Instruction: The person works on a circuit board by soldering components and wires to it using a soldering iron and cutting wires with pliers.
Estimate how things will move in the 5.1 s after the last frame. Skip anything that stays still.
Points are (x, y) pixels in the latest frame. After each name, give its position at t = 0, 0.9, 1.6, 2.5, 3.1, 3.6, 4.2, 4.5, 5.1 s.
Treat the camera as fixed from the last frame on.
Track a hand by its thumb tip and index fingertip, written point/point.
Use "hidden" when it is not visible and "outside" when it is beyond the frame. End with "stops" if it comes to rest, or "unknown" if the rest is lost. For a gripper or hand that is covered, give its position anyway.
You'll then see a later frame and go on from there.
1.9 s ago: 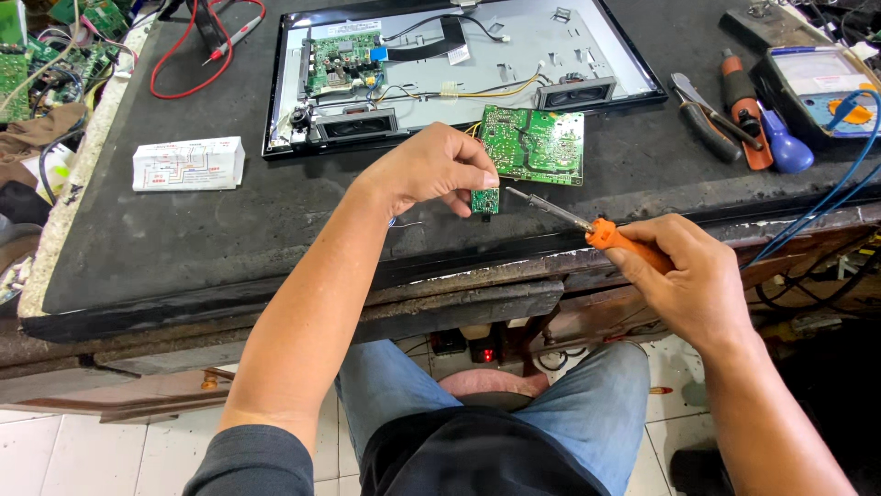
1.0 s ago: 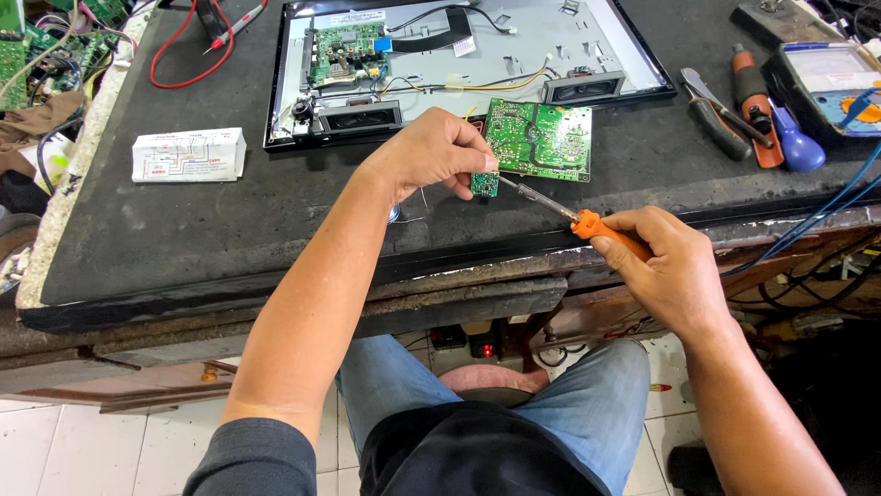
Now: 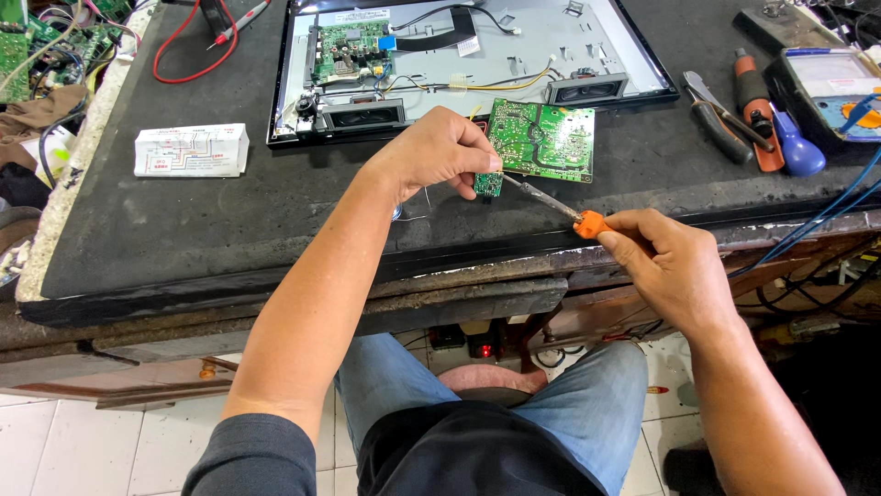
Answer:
right hand: (606, 239)/(603, 226) (600, 244)/(593, 243) (605, 247)/(608, 232) stops

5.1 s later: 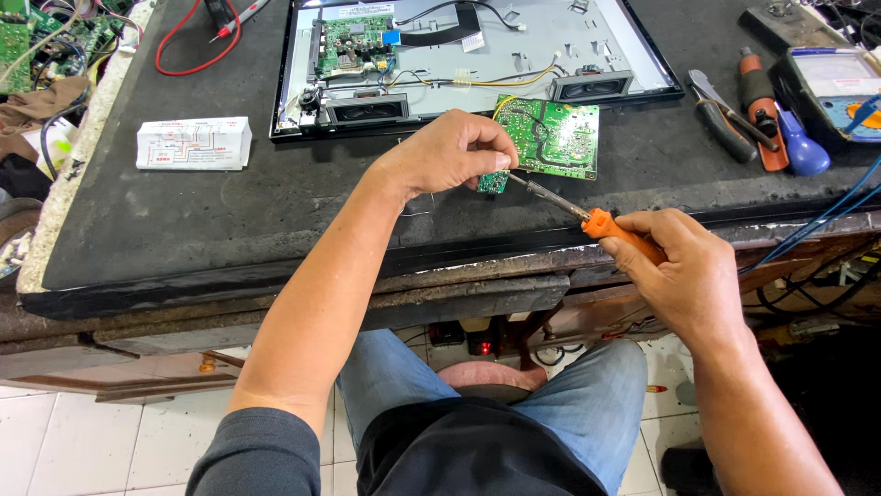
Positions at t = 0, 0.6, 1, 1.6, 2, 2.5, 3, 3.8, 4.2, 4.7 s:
orange-handled soldering iron: (600, 225) (600, 224) (599, 225) (599, 224) (600, 225) (603, 221) (633, 221) (654, 237) (577, 346) (595, 288)
left hand: (507, 163)/(513, 169) (505, 162)/(501, 169) (504, 161)/(500, 168) (506, 161)/(500, 170) (506, 161)/(500, 171) (502, 154)/(498, 161) (475, 114)/(474, 122) (183, 185)/(190, 180) (263, 152)/(262, 150) (465, 169)/(472, 149)
right hand: (611, 242)/(617, 225) (610, 241)/(618, 223) (610, 243)/(618, 227) (608, 241)/(616, 225) (611, 242)/(619, 225) (615, 239)/(622, 223) (641, 240)/(652, 225) (663, 254)/(668, 237) (584, 359)/(584, 343) (599, 313)/(606, 293)

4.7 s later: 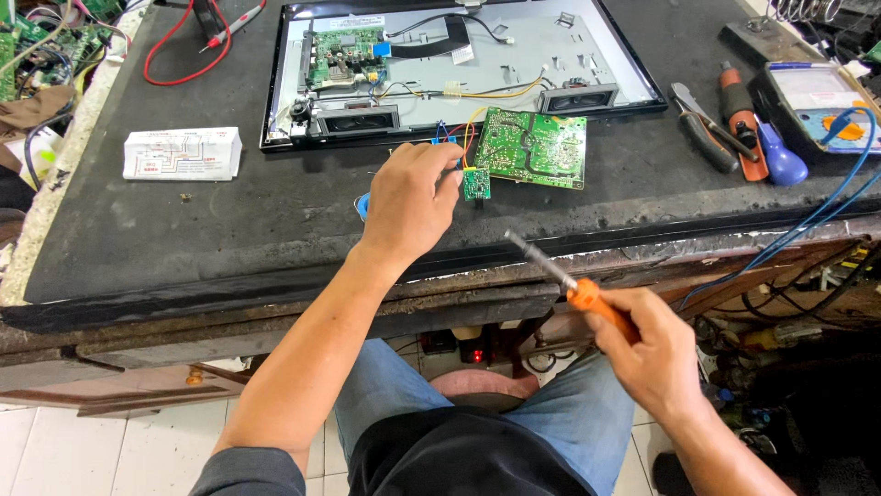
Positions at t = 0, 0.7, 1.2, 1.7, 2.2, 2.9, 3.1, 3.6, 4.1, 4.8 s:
orange-handled soldering iron: (584, 295) (567, 240) (562, 242) (561, 242) (562, 241) (564, 246) (570, 247) (553, 257) stops
left hand: (454, 178)/(462, 159) (477, 185)/(483, 165) (473, 182)/(481, 162) (472, 183)/(481, 164) (472, 183)/(481, 165) (473, 186)/(479, 168) stops
right hand: (588, 320)/(595, 299) (574, 262)/(586, 240) (569, 264)/(580, 242) (567, 265)/(579, 242) (566, 266)/(577, 242) (576, 263)/(585, 247) (575, 275)/(592, 253) (565, 276)/(570, 261) stops

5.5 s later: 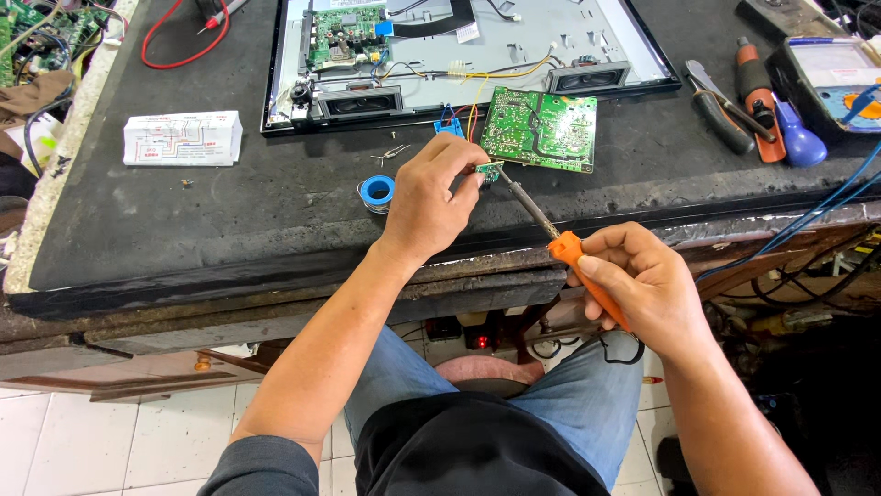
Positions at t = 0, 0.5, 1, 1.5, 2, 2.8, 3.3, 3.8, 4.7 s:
orange-handled soldering iron: (566, 248) (580, 280) (578, 287) (574, 244) (570, 243) (573, 241) (578, 240) (574, 241) (626, 224)
right hand: (587, 263)/(584, 249) (598, 299)/(600, 288) (591, 316)/(594, 292) (587, 264)/(595, 247) (585, 265)/(593, 248) (584, 264)/(593, 246) (580, 268)/(592, 244) (578, 267)/(588, 242) (631, 247)/(644, 233)

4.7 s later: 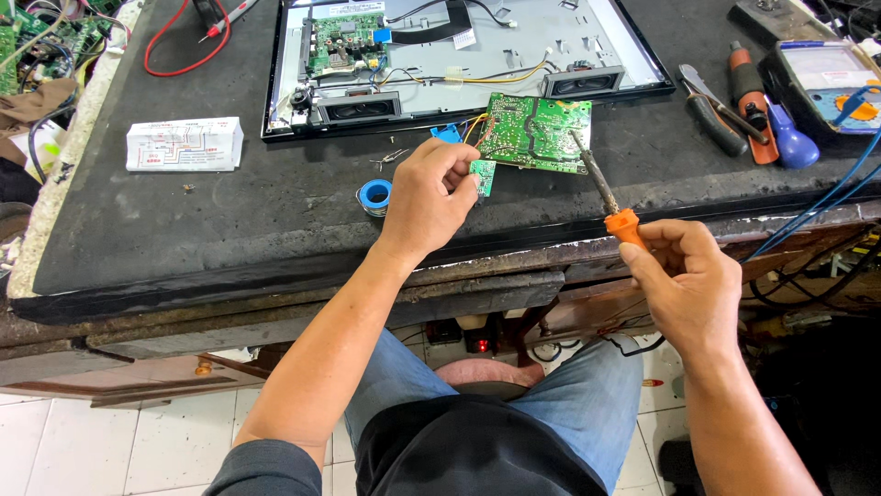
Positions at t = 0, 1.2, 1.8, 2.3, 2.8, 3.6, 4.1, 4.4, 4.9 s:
orange-handled soldering iron: (622, 225) (642, 220) (640, 224) (622, 229) (606, 225) (613, 224) (764, 101) (749, 98) (845, 172)
black-handled cutting pliers: (713, 109) (713, 109) (713, 109) (713, 109) (713, 109) (713, 109) (713, 109) (708, 109) (703, 146)
small resistors with wire leads: (394, 156) (394, 156) (394, 156) (397, 159) (399, 163) (401, 135) (461, 231) (454, 223) (493, 200)
left hand: (471, 177)/(478, 161) (460, 168)/(460, 134) (373, 143)/(381, 150) (412, 160)/(393, 163) (387, 157)/(386, 163) (389, 140)/(396, 138) (455, 215)/(460, 204) (452, 213)/(458, 202) (491, 186)/(491, 177)
right hand: (627, 248)/(640, 234) (645, 239)/(661, 230) (643, 245)/(659, 234) (630, 251)/(645, 238) (615, 252)/(630, 239) (613, 247)/(624, 228) (727, 144)/(767, 130) (717, 145)/(750, 129) (743, 204)/(791, 195)

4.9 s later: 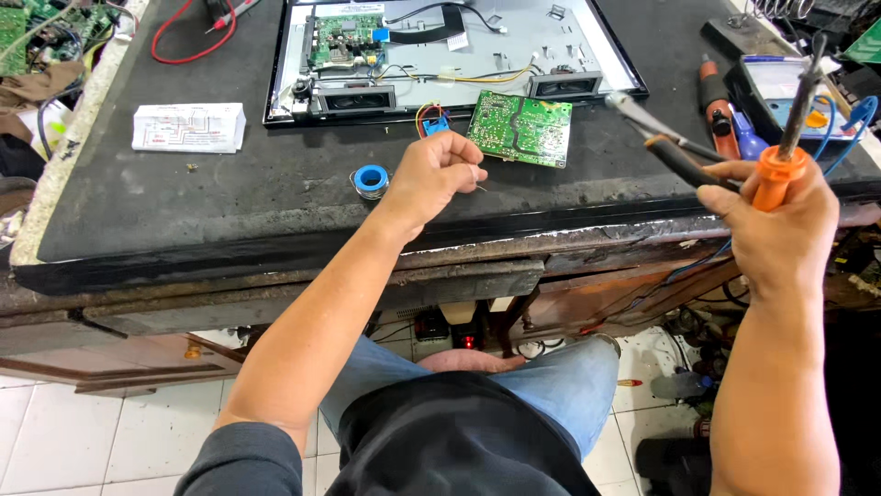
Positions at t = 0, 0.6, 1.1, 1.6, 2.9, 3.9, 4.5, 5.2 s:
orange-handled soldering iron: (780, 165) (535, 193) (542, 177) (548, 174) (486, 209) (463, 158) (556, 166) (530, 173)
blue spool of solder wire: (370, 182) (370, 182) (370, 182) (370, 182) (413, 264) (326, 166) stops
black-handled cutting pliers: (663, 141) (463, 202) (470, 196) (466, 195) (455, 192) stops
small resistors with wire leads: (478, 183) (411, 171) (433, 197) (429, 185) stops
left hand: (477, 171)/(477, 164) (413, 175)/(421, 144) (429, 193)/(438, 182) (416, 175)/(423, 158) (420, 227)/(433, 242) (435, 207)/(435, 202) (398, 201)/(391, 209) (396, 199)/(388, 207)
right hand: (698, 194)/(737, 185) (508, 217)/(518, 203) (518, 209)/(528, 187) (522, 202)/(534, 180) (470, 253)/(495, 227) (450, 198)/(465, 173) (587, 157)/(575, 158) (559, 159)/(557, 162)

